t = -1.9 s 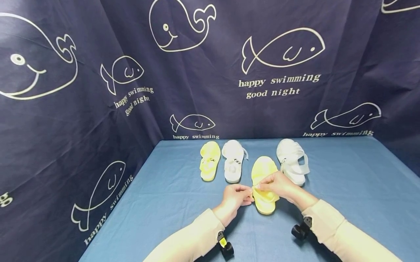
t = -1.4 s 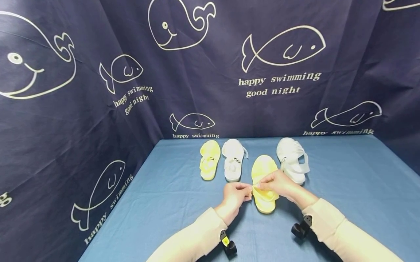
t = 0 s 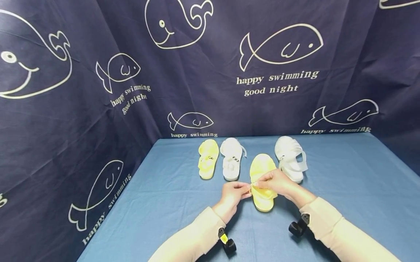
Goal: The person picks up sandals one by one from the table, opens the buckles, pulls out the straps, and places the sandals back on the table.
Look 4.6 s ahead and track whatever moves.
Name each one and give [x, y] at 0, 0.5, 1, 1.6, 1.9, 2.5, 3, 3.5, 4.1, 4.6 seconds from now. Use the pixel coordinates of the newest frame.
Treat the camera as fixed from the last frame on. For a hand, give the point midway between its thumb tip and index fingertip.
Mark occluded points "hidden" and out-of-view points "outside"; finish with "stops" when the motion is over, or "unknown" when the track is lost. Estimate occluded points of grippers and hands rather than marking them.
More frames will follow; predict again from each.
left hand: [255, 188] [255, 185] [256, 183] [257, 184] [254, 179] [257, 178] [256, 176] [256, 174] [251, 167] [260, 181]

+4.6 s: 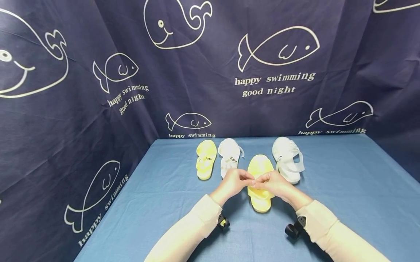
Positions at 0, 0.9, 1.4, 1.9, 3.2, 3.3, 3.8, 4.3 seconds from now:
right hand: [256, 187] [259, 185] [258, 184] [258, 185] [261, 179] [260, 176] [256, 180] [258, 180]

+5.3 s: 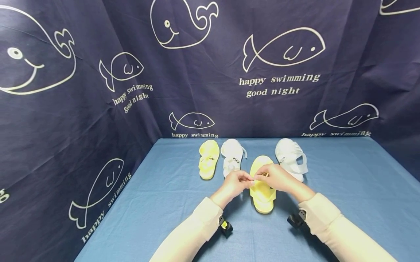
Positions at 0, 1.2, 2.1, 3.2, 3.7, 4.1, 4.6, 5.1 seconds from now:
right hand: [259, 178] [263, 182] [263, 181] [266, 180] [270, 182] stops

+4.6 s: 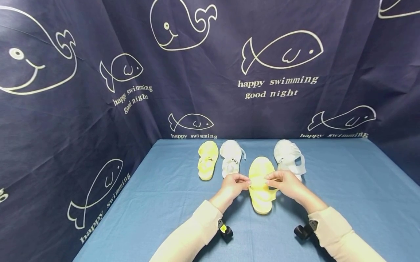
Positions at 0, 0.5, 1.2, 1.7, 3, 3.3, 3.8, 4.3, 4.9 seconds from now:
right hand: [269, 182] [271, 183] [274, 181] [278, 174] [268, 160] [267, 160] [266, 162] stops

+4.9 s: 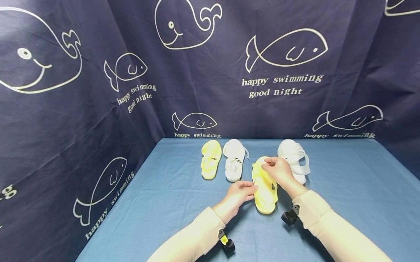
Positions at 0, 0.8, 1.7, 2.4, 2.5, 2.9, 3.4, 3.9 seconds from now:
yellow sandal: [264, 185] [265, 185] [265, 185] [264, 183] [264, 182] [264, 178] [264, 174] [263, 170]
left hand: [261, 187] [261, 191] [262, 193] [263, 191] [263, 190] [264, 187] [263, 182] [262, 177]
right hand: [269, 164] [278, 174] [276, 193] [276, 191] [276, 190] [276, 187] [278, 183] [278, 178]

